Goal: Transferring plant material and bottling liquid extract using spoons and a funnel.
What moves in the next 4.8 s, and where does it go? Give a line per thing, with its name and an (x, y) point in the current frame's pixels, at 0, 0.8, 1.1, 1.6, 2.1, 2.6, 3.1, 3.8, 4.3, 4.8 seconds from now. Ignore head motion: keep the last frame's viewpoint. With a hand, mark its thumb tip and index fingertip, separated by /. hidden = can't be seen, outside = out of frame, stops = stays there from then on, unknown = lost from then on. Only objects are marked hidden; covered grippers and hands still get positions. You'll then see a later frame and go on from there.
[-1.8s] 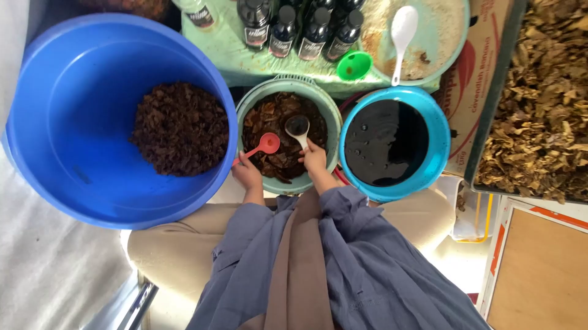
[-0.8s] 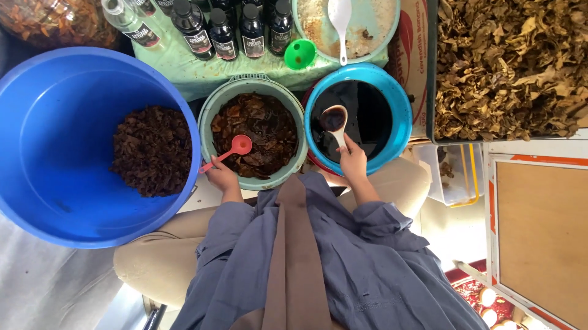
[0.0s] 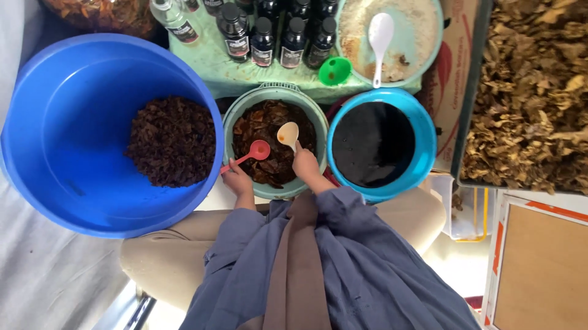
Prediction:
cream plastic ladle: (289, 138) (289, 131) (289, 133) (288, 134) (330, 150) (398, 134) (328, 135) (285, 138) stops
right hand: (296, 155)/(297, 139) (296, 145)/(298, 133) (295, 144)/(296, 135) (300, 151)/(299, 141) (343, 172)/(343, 157) (396, 166)/(400, 146) (337, 159)/(340, 143) (291, 147)/(292, 139) stops

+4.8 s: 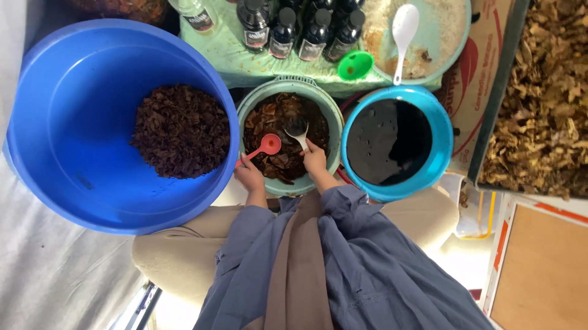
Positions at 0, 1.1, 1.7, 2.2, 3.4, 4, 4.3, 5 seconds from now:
cream plastic ladle: (299, 133) (404, 145) (323, 143) (297, 132) (316, 153) (403, 150) (407, 147) (301, 137)
right hand: (308, 148)/(307, 140) (405, 172)/(408, 155) (336, 161)/(336, 154) (304, 148)/(304, 139) (334, 173)/(329, 163) (401, 180)/(406, 163) (406, 181)/(407, 162) (308, 152)/(309, 143)

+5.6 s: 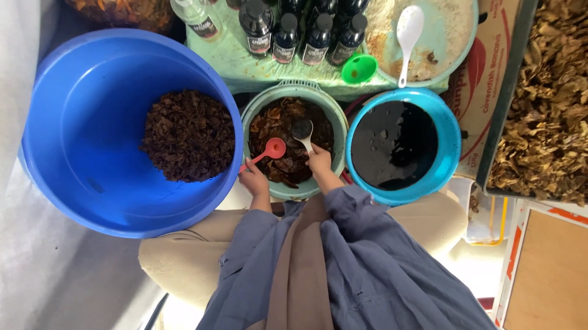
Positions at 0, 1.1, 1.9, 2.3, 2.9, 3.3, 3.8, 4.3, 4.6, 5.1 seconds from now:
cream plastic ladle: (304, 136) (395, 147) (305, 136) (305, 134) (305, 131) (306, 126) (301, 132) (300, 131) (306, 139) (363, 153)
right hand: (312, 150)/(312, 145) (396, 175)/(399, 161) (313, 154)/(313, 142) (310, 148)/(313, 142) (317, 148)/(315, 142) (315, 148)/(317, 136) (309, 144)/(310, 141) (309, 145)/(308, 142) (321, 156)/(318, 149) (376, 173)/(374, 164)

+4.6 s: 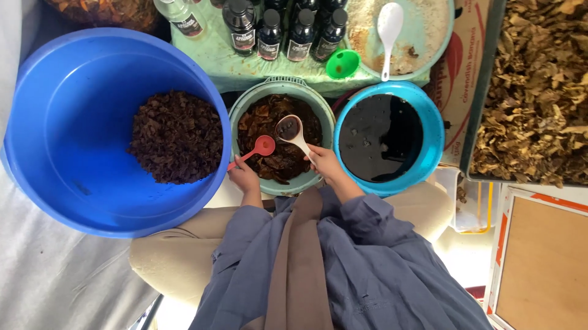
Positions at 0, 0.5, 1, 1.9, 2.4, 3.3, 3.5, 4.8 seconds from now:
cream plastic ladle: (295, 136) (351, 147) (410, 136) (293, 135) (295, 133) (286, 134) (290, 139) (300, 140)
right hand: (310, 152)/(307, 145) (364, 166)/(363, 158) (403, 174)/(410, 157) (296, 148)/(297, 143) (304, 148)/(304, 141) (298, 151)/(296, 145) (306, 158)/(303, 150) (311, 158)/(306, 149)

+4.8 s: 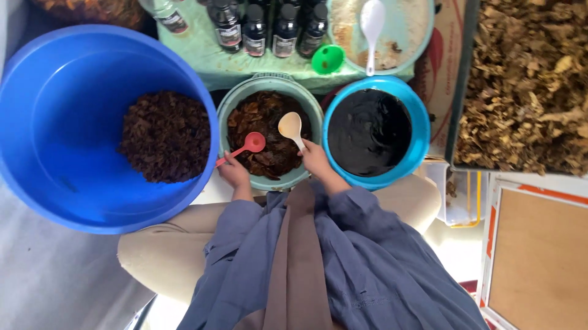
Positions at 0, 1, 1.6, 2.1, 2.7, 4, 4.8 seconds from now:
cream plastic ladle: (293, 131) (289, 132) (286, 131) (311, 137) (380, 133) (286, 131) (279, 134)
right hand: (304, 149)/(299, 141) (293, 144)/(294, 140) (296, 147)/(295, 141) (326, 159)/(324, 149) (376, 162)/(379, 146) (292, 146)/(293, 139) (292, 151)/(289, 143)

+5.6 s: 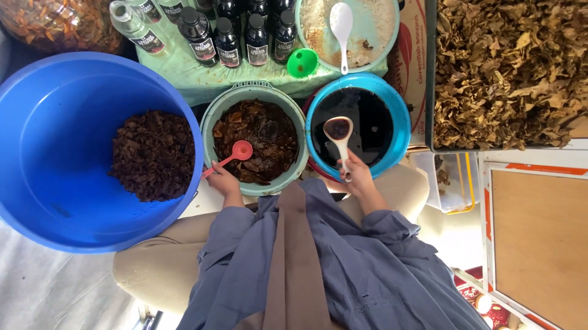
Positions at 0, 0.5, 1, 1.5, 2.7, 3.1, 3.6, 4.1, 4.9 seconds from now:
cream plastic ladle: (340, 138) (352, 128) (272, 140) (272, 134) (344, 133) (343, 122) (266, 159) (266, 158) (259, 140)
right hand: (347, 160)/(348, 147) (358, 160)/(356, 140) (281, 150)/(281, 146) (277, 146)/(278, 144) (349, 155)/(349, 147) (353, 149)/(351, 135) (285, 162)/(285, 169) (283, 162)/(282, 167) (270, 150)/(275, 156)

